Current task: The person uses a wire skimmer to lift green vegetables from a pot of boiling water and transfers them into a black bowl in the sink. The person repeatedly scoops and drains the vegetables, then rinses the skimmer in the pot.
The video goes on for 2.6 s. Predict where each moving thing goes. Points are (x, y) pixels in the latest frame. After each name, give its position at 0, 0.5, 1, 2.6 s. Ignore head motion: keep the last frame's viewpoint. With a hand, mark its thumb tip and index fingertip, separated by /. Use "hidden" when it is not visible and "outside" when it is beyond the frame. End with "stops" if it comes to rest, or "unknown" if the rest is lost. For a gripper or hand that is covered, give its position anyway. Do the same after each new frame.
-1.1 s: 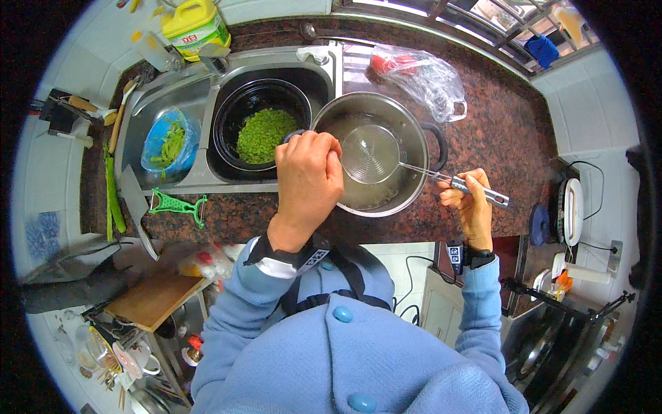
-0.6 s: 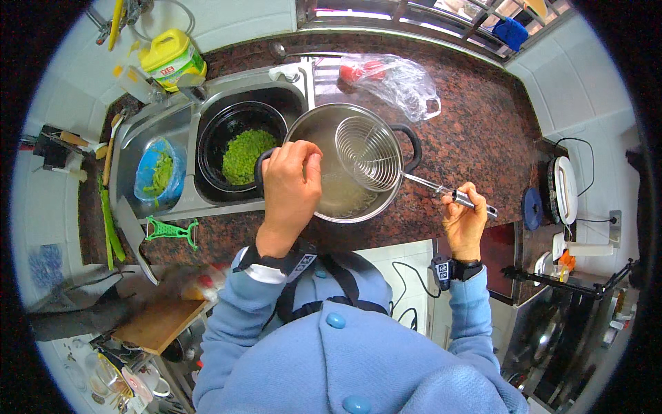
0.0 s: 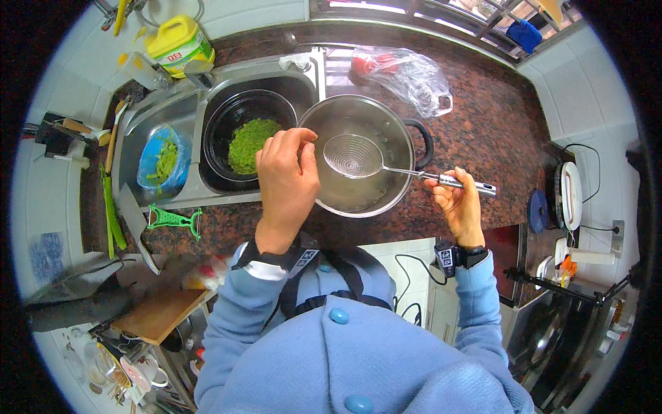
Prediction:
wire skimmer with steel handle: (384, 168) (455, 151) (462, 150) (470, 133)
left hand: (310, 144)/(311, 139) (330, 145)/(329, 143) (353, 163)/(343, 163) (333, 176)/(335, 162)
right hand: (461, 169)/(448, 173) (469, 197)/(460, 199) (468, 199)/(460, 200) (543, 241)/(534, 221)

